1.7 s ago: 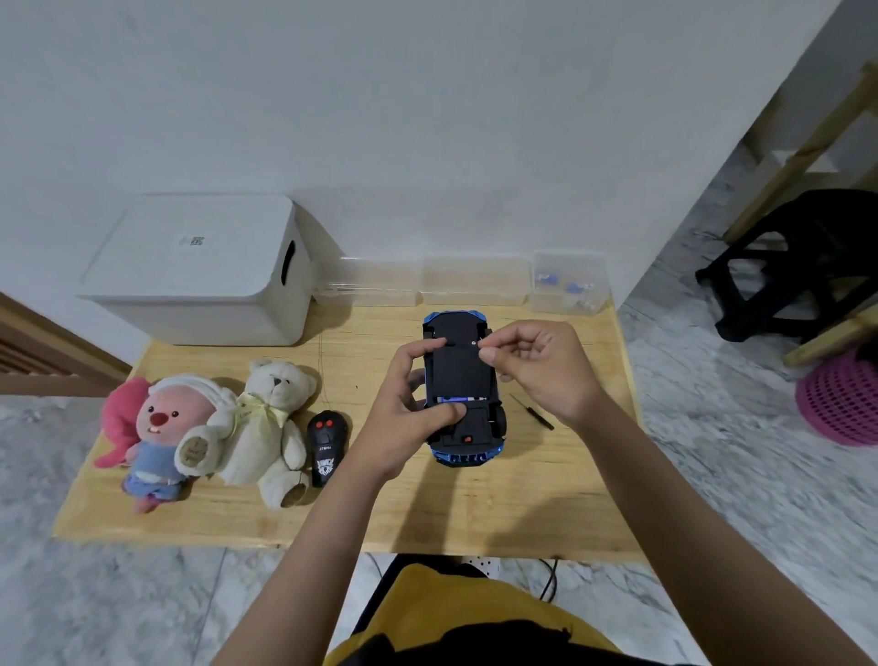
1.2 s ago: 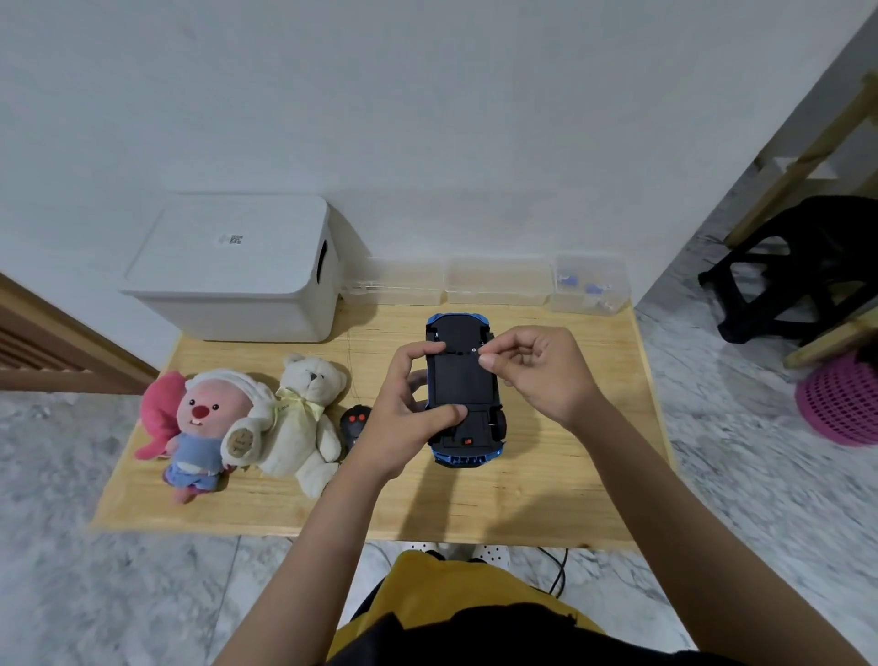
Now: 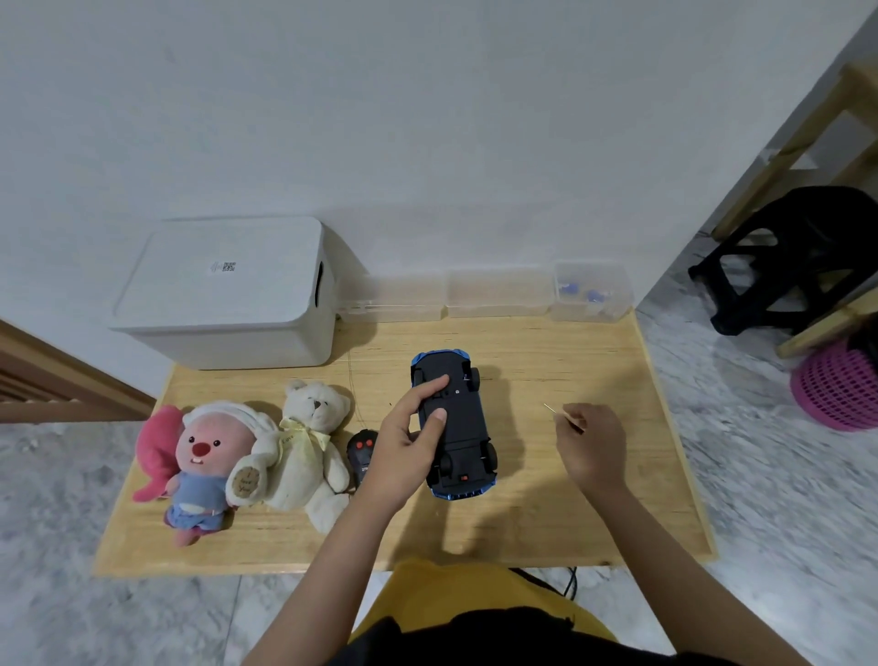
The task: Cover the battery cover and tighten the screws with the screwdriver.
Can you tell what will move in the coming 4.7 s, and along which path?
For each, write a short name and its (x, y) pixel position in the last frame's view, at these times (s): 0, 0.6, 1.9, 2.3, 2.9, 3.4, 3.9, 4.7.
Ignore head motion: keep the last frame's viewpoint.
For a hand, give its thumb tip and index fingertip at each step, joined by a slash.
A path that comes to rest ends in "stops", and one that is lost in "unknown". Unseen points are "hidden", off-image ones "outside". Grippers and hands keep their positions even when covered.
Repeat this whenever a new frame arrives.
blue toy car: (453, 423) (448, 390) (451, 341) (439, 338) (441, 341) (454, 345) stops
black battery cover: (458, 417) (454, 385) (455, 335) (443, 331) (447, 334) (460, 339) stops
small black screwdriver: (567, 416) (554, 373) (501, 301) (486, 296) (475, 289) (473, 282) (480, 282) (472, 286)
left hand: (441, 408)/(451, 376) (438, 377)/(443, 341) (445, 333)/(446, 304) (433, 330)/(434, 301) (434, 332)/(436, 304) (444, 335)/(446, 306) (448, 338)/(451, 309) (444, 337)/(448, 299)
right hand: (560, 416)/(559, 415) (557, 372)/(554, 369) (503, 293)/(498, 289) (487, 289)/(481, 287) (478, 284)/(470, 283) (493, 270)/(487, 247) (498, 265)/(494, 252) (475, 276)/(480, 257)

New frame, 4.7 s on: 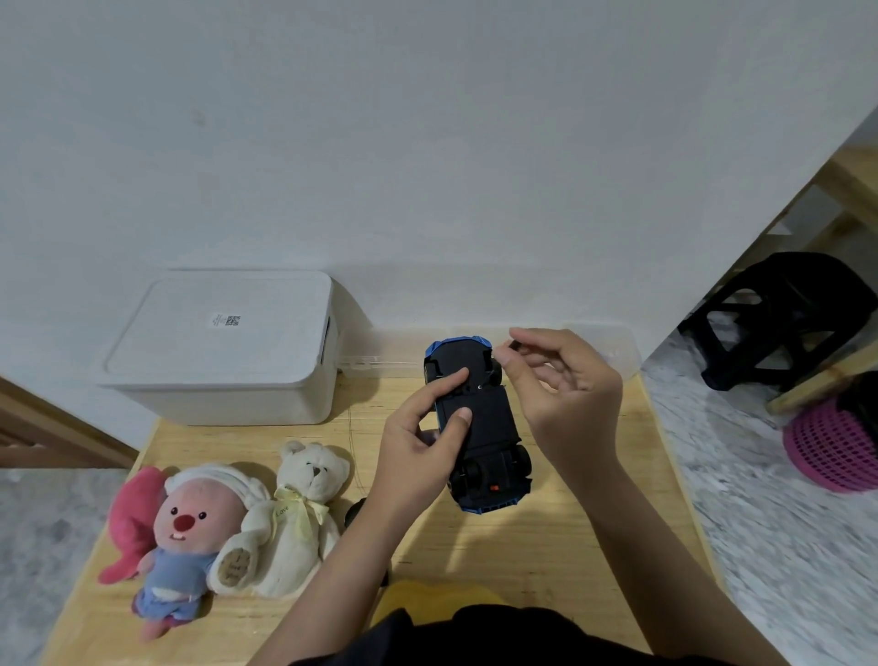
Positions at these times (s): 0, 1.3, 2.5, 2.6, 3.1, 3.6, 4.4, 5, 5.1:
small black screwdriver: (501, 361) (505, 372) (512, 379) (512, 376) (511, 373) (509, 365) (507, 376) (499, 411) (492, 418)
left hand: (465, 410)/(472, 372) (471, 414)/(479, 379) (473, 418)/(480, 380) (472, 416)/(479, 379) (473, 418)/(479, 380) (470, 415)/(476, 378) (463, 417)/(468, 377) (461, 416)/(432, 356) (463, 417)/(424, 356)
right hand: (503, 351)/(510, 332) (510, 357)/(520, 339) (516, 366)/(518, 347) (517, 363)/(511, 345) (497, 360)/(523, 365) (510, 355)/(512, 335) (505, 370)/(517, 345) (497, 422)/(499, 414) (488, 430)/(491, 421)

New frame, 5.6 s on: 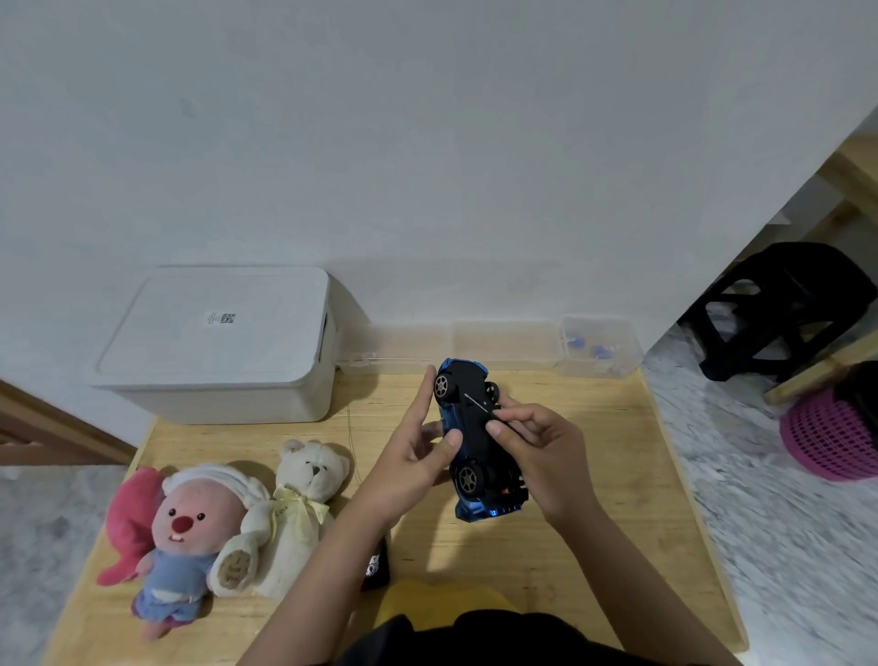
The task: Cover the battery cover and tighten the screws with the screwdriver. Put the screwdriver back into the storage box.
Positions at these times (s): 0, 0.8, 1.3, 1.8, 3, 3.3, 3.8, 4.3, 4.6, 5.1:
blue toy car: (477, 439) (452, 458) (451, 470) (451, 473) stops
small black screwdriver: (495, 417) (537, 425) (534, 443) (519, 424) (434, 316) (421, 349) stops
left hand: (462, 430)/(435, 364) (475, 444)/(443, 391) (478, 458)/(449, 411) (482, 441)/(446, 406) (399, 366)/(381, 315) (395, 363)/(382, 306) (394, 366)/(381, 313) (392, 370)/(390, 348) (399, 372)/(394, 345) (247, 350)/(200, 327)
right hand: (489, 430)/(491, 418) (532, 434)/(537, 427) (529, 451)/(534, 449) (517, 434)/(517, 432) (430, 322)/(432, 321) (421, 346)/(423, 344) (441, 324)/(444, 313) (438, 364)/(421, 352) (431, 360)/(417, 345) (297, 358)/(325, 310)

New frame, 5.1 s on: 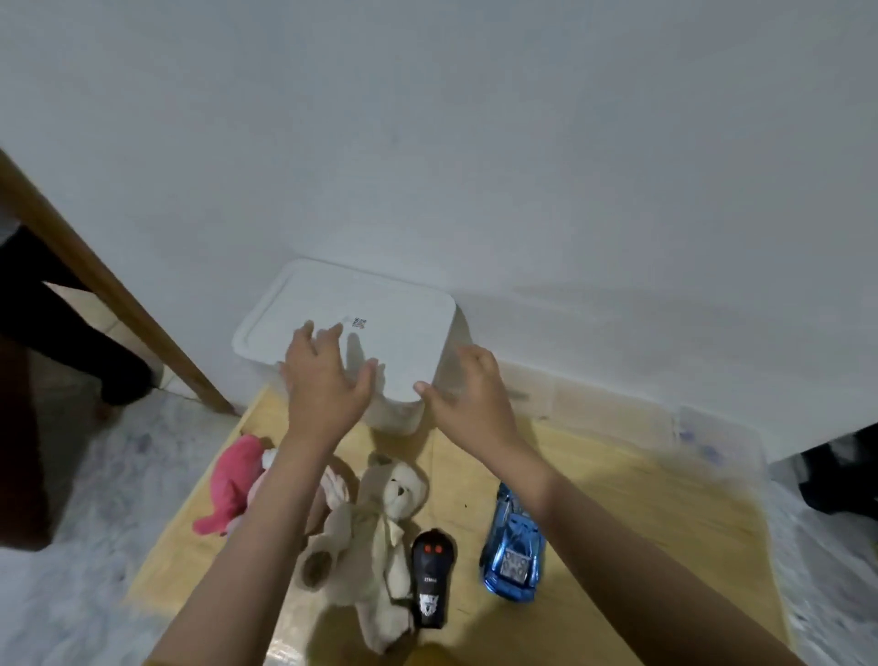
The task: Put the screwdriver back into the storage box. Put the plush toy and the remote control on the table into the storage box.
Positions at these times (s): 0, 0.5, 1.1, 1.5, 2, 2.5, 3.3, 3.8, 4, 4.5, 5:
white lid with QR sticker: (348, 325) (347, 320) (455, 377) (636, 520) (671, 633) (653, 610) stops
pink plush in blue outfit: (318, 497) (318, 497) (318, 497) (318, 497) (318, 497) (318, 497) (284, 519) (282, 521) (277, 520) (289, 305) (352, 345)
white teddy bear: (372, 544) (372, 544) (372, 544) (372, 544) (372, 544) (372, 544) (369, 538) (369, 542) (373, 538) (392, 323) (394, 358)
left hand: (370, 360)/(335, 327) (314, 347)/(255, 333) (436, 424)/(349, 363) (643, 592)/(544, 504) outside/(593, 618) outside/(582, 623) (276, 518)/(304, 450) (282, 523)/(298, 471) (279, 528)/(289, 463) (284, 312)/(275, 240) (343, 348)/(353, 314)
right hand: (416, 382)/(449, 340) (358, 390)/(423, 321) (492, 433)/(555, 377) (693, 596)/(750, 538) outside/(772, 661) outside/(701, 618) (370, 500)/(391, 460) (366, 502)/(381, 464) (367, 496)/(384, 443) (393, 292)/(396, 223) (386, 336)/(385, 294)

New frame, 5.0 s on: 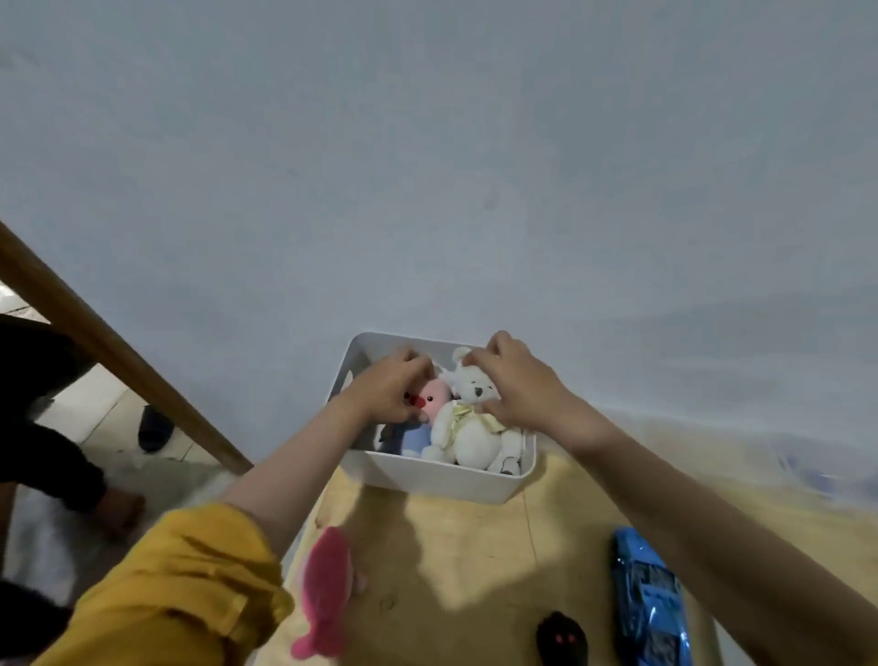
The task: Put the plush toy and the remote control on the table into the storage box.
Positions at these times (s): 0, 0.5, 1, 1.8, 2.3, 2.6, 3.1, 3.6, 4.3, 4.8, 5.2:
white lid with QR sticker: (734, 648) (734, 648) (734, 648) (734, 648) (734, 648) (734, 648) (734, 648) (734, 648) outside (660, 486) (458, 399)
pink fish plush: (327, 589) (327, 589) (335, 562) (366, 426) (383, 390) (389, 396) (372, 407) (372, 407) (372, 407) (372, 407) hidden
black remote control: (562, 643) (562, 643) (553, 664) (561, 508) (469, 433) (465, 447) (483, 451) (483, 451) (483, 451) (483, 451) hidden
left hand: (423, 417)/(426, 378) (429, 422)/(427, 394) (348, 565)/(328, 524) (383, 444)/(348, 401) (391, 396)/(386, 363) (396, 398)/(390, 395) (470, 493)/(466, 449) outside/(770, 646) outside/(771, 647) (646, 518)/(597, 476) (410, 405)/(379, 393)
right hand: (475, 402)/(466, 357) (501, 432)/(505, 399) (536, 655)/(546, 594) (549, 539)/(560, 477) (470, 446)/(462, 417) (465, 443)/(464, 409) (568, 552)/(570, 534) outside outside (741, 550)/(800, 506) (497, 433)/(532, 394)

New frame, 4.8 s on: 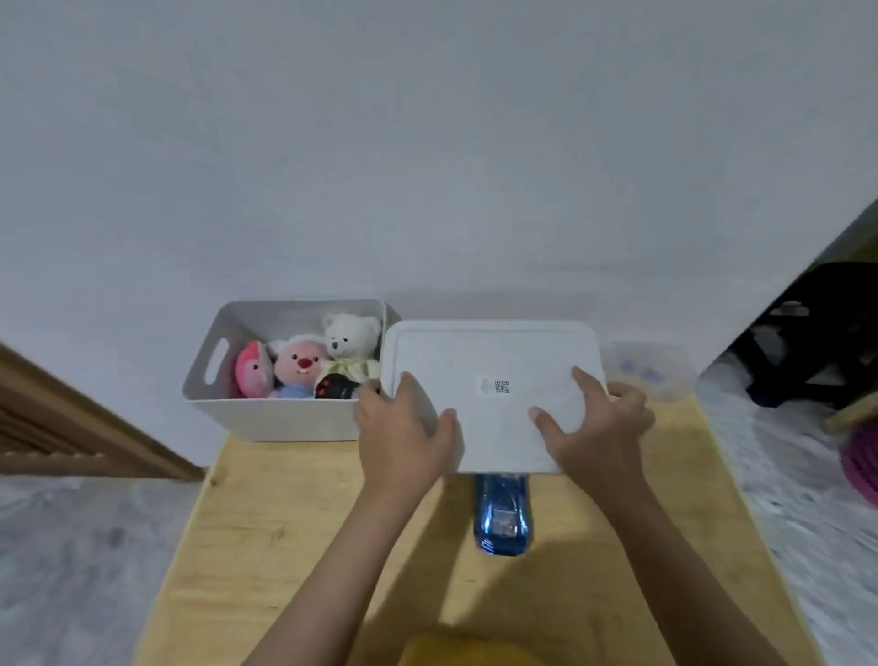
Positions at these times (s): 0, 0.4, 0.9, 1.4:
white lid with QR sticker: (492, 391) (311, 346) (302, 351) (299, 349)
left hand: (449, 408)/(414, 383) (252, 351)/(226, 346) (243, 355)/(216, 352) (239, 359)/(208, 344)
right hand: (531, 422)/(577, 380) (333, 364)/(368, 328) (317, 368)/(350, 334) (314, 369)/(342, 341)

